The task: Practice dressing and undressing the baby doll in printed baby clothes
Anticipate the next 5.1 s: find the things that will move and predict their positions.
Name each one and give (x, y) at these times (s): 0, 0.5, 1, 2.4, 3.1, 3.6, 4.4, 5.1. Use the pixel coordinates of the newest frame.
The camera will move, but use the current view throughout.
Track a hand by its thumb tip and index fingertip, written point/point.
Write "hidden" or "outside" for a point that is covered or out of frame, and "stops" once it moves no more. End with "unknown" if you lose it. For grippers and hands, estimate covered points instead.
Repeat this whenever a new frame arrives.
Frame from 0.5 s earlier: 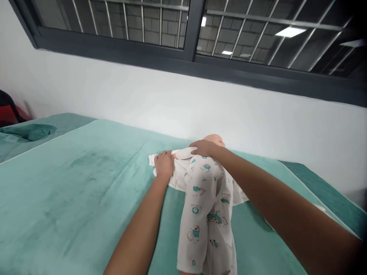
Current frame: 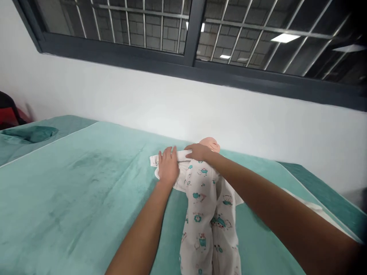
baby doll with white cloth body: (204, 168) (203, 163) (207, 163) (194, 154) (202, 162) (199, 162) (207, 173) (207, 173)
white baby pants with teal print: (209, 214) (209, 214) (209, 214) (209, 214) (209, 214) (202, 209) (202, 221) (200, 230)
white baby shirt with teal print: (179, 177) (179, 176) (233, 187) (228, 183) (238, 187) stops
left hand: (173, 159)/(174, 147) (177, 161)/(178, 151) (185, 155)/(186, 147) (221, 154)/(223, 154) (198, 155)/(193, 149) (191, 163)/(188, 157) (186, 178)/(183, 180) (183, 199)/(177, 206)
right hand: (188, 155)/(185, 150) (218, 156)/(211, 151) (233, 169)/(229, 161) (243, 170)/(238, 164) (226, 168)/(223, 160) (206, 159)/(207, 156) (212, 174)/(220, 184) (222, 212)/(225, 214)

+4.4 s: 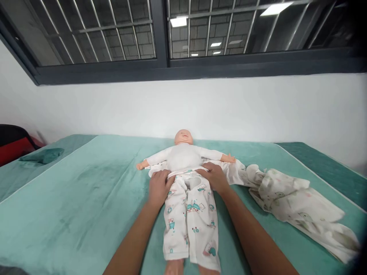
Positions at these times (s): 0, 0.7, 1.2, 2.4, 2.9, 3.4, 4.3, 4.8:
baby doll with white cloth body: (185, 159) (185, 159) (185, 159) (185, 159) (185, 159) (185, 159) (184, 161) (137, 149)
white baby pants with teal print: (190, 212) (189, 221) (190, 230) outside outside (124, 225) (156, 205) (156, 205)
left hand: (174, 175)/(172, 177) (171, 195)/(167, 201) (173, 219)/(168, 221) unknown
right hand: (197, 168)/(206, 176) (208, 202)/(211, 203) (207, 219)/(215, 223) unknown

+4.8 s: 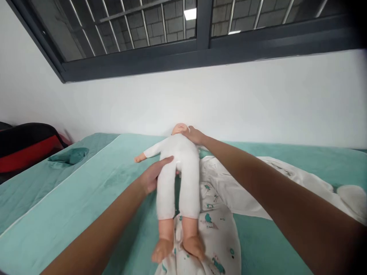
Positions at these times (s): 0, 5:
baby doll with white cloth body: (179, 153) (187, 153)
left hand: (173, 157)/(179, 162) (359, 229)/(356, 219)

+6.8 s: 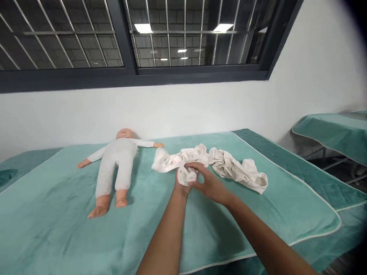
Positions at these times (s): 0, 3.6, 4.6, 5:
cream baby shirt with pale print: (183, 162) (174, 186) (163, 209) (168, 195)
right hand: (193, 181)/(188, 167) (161, 209)/(163, 198) (172, 195)/(173, 190) (173, 160)/(173, 159)

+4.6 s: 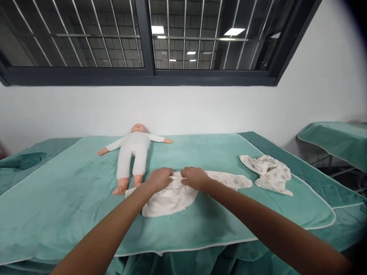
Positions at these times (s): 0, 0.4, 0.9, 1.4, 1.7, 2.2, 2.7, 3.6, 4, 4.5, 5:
cream baby shirt with pale print: (175, 192) (181, 178) (182, 151) (184, 168) (184, 169) (186, 178) (185, 178) (183, 171) (185, 168) (184, 168) (186, 171)
left hand: (173, 179)/(172, 177) (177, 150)/(176, 148) (158, 137)/(159, 134) (156, 146)/(155, 146) (149, 150)/(146, 154) (173, 163)/(176, 161) (179, 156)/(174, 151) (179, 155)/(178, 154) (176, 176)/(174, 182) (173, 178)/(171, 185) (171, 177)/(169, 186)
right hand: (183, 182)/(183, 178) (188, 149)/(187, 149) (216, 141)/(204, 135) (224, 147)/(218, 147) (223, 146)/(223, 147) (201, 160)/(196, 157) (189, 158)/(194, 151) (192, 154)/(190, 148) (200, 179)/(199, 174) (201, 180)/(204, 183) (229, 152)/(230, 151)

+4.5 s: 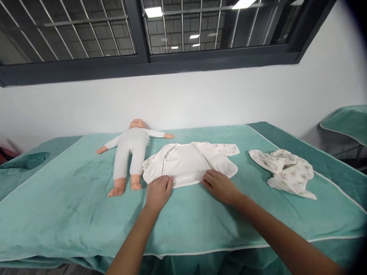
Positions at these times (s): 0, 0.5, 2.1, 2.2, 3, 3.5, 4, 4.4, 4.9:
baby doll with white cloth body: (134, 141) (134, 141) (132, 143) (134, 143) (134, 143) (176, 143) (192, 151) (193, 148) (193, 147)
cream baby shirt with pale print: (186, 163) (189, 166) (200, 170) (200, 170) (200, 170) (200, 170) (200, 170) (200, 170) (219, 163)
left hand: (171, 179)/(169, 186) (170, 178)/(168, 187) (124, 158)/(118, 152) unknown
right hand: (202, 180)/(206, 184) (236, 147)/(237, 145) (157, 143)/(160, 142) (150, 137)/(154, 136) (131, 125)/(140, 131) (170, 119)/(178, 128) (190, 132)/(195, 139) (170, 149)/(163, 147) (211, 181)/(203, 175)

